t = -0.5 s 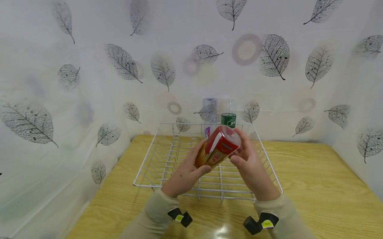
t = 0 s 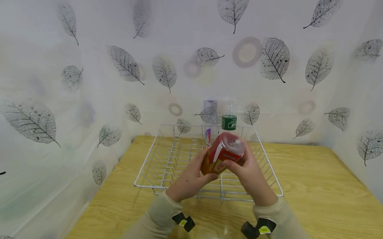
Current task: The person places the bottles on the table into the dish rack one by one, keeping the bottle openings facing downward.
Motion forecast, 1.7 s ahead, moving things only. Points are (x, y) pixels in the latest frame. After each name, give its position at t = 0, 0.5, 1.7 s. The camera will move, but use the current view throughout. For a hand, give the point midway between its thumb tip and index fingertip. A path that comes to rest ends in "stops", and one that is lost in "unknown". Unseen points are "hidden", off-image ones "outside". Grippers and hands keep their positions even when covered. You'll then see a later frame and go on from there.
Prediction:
plastic bottle with red and yellow label: (223, 154) (227, 155) (252, 129)
left hand: (216, 159) (201, 157) (147, 159)
right hand: (226, 147) (230, 147) (255, 118)

